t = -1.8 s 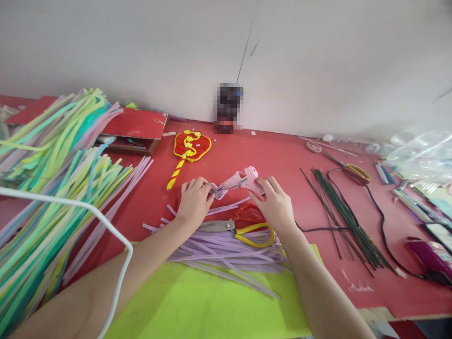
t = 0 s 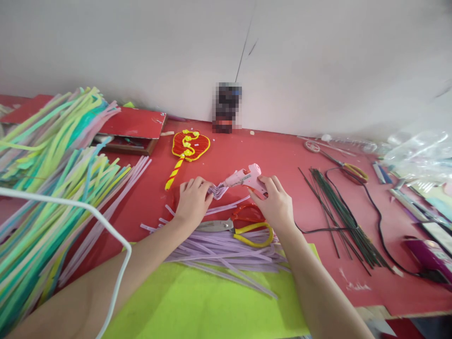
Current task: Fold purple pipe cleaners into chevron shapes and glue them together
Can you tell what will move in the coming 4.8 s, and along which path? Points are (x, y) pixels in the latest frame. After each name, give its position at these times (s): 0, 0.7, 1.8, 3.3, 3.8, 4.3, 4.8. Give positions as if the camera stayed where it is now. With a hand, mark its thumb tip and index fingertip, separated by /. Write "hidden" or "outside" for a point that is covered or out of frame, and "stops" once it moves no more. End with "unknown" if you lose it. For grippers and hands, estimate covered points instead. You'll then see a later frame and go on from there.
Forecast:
pink hot glue gun: (246, 177) (243, 181) (243, 181) (283, 181) stops
left hand: (209, 194)/(213, 187) (210, 193)/(212, 191) (210, 189)/(211, 189) (213, 192)/(211, 194) (171, 144)/(173, 143) (164, 135)/(166, 141) (127, 131)/(128, 127)
right hand: (252, 189)/(256, 180) (252, 192)/(252, 184) (250, 192)/(254, 183) (274, 190)/(281, 181) (210, 195)/(205, 201) (174, 164)/(168, 169) unknown

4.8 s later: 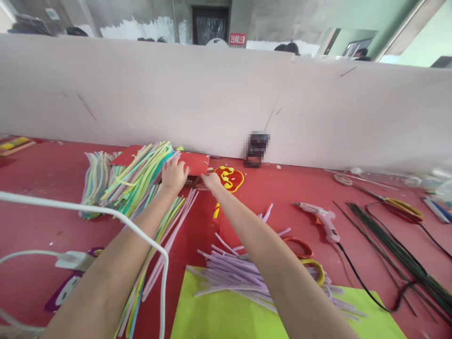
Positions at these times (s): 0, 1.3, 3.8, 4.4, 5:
red rectangular board: hidden (237, 171) (260, 219) (255, 184) (298, 172)
left hand: (186, 169)/(185, 166) (169, 170)/(168, 159) (232, 208)/(233, 209) (242, 204)/(236, 205) (218, 214)/(212, 209)

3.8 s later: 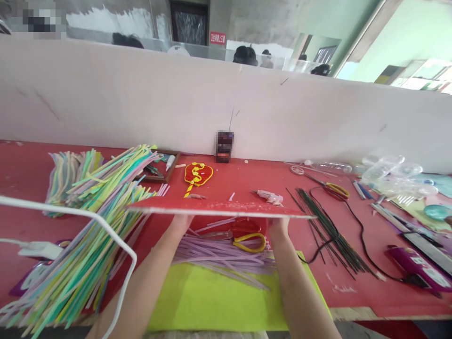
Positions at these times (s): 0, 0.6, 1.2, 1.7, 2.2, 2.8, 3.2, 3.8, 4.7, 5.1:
red rectangular board: (222, 206) (218, 176) (252, 165) (251, 166) (250, 166) (249, 166) (248, 167) (260, 163) (262, 167) (256, 167)
red and yellow pipe cleaner fan: (197, 176) (197, 176) (197, 175) (196, 174) (180, 158) (178, 167) (177, 159) (184, 152) (194, 147) (177, 158)
left hand: (193, 197)/(196, 199) (198, 193)/(198, 195) (185, 205)/(181, 201) (181, 198)/(179, 199) (171, 187)/(167, 188) (172, 192)/(169, 190) (171, 185)/(174, 186) (182, 185)/(182, 189) (187, 184)/(192, 188) (175, 190)/(174, 189)
right hand: (274, 202)/(272, 205) (271, 196)/(269, 197) (291, 198)/(292, 198) (290, 197)/(291, 198) (289, 197)/(289, 198) (287, 197)/(288, 199) (288, 197)/(288, 199) (293, 199)/(294, 201) stops

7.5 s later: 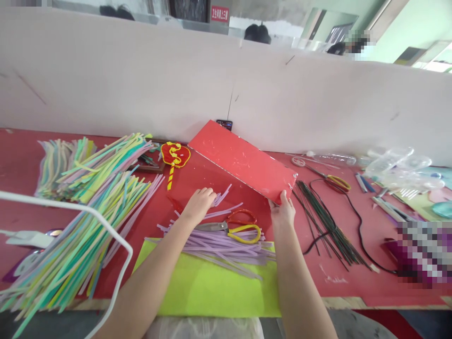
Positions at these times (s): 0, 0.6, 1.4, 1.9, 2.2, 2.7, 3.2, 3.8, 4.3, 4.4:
red rectangular board: (243, 161) (242, 161) (241, 162) (242, 161) (242, 160) (228, 160) (231, 161) stops
left hand: (213, 202)/(214, 201) (214, 201)/(214, 201) (214, 203)/(215, 198) (215, 201)/(213, 196) (206, 214)/(207, 211) (207, 211)/(211, 204) (208, 209)/(211, 202) (204, 203)/(209, 198) (202, 201)/(205, 198) (202, 201)/(204, 201)
right hand: (284, 190)/(284, 194) (283, 189)/(284, 193) (283, 189)/(284, 194) (283, 190)/(284, 193) (283, 189)/(284, 192) (272, 189)/(274, 192) (275, 188)/(276, 193) stops

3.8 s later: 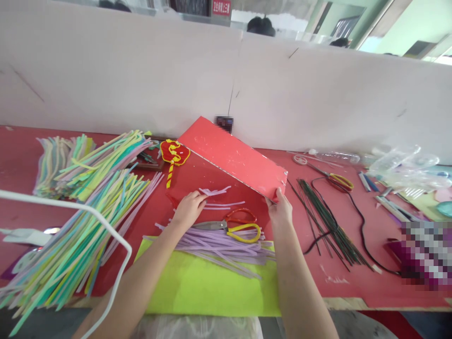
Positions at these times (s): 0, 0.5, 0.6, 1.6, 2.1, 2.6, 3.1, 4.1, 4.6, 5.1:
red rectangular board: (233, 157) (232, 157) (232, 157) (227, 158) (225, 162) (222, 166) (219, 170) stops
left hand: (204, 202)/(209, 196) (201, 199)/(204, 196) (202, 199)/(203, 199) (195, 199)/(200, 200) (192, 201)/(200, 201) (193, 201)/(201, 199) (193, 201)/(202, 199) (206, 201)/(205, 195) (206, 200)/(200, 201) (201, 198)/(202, 197)

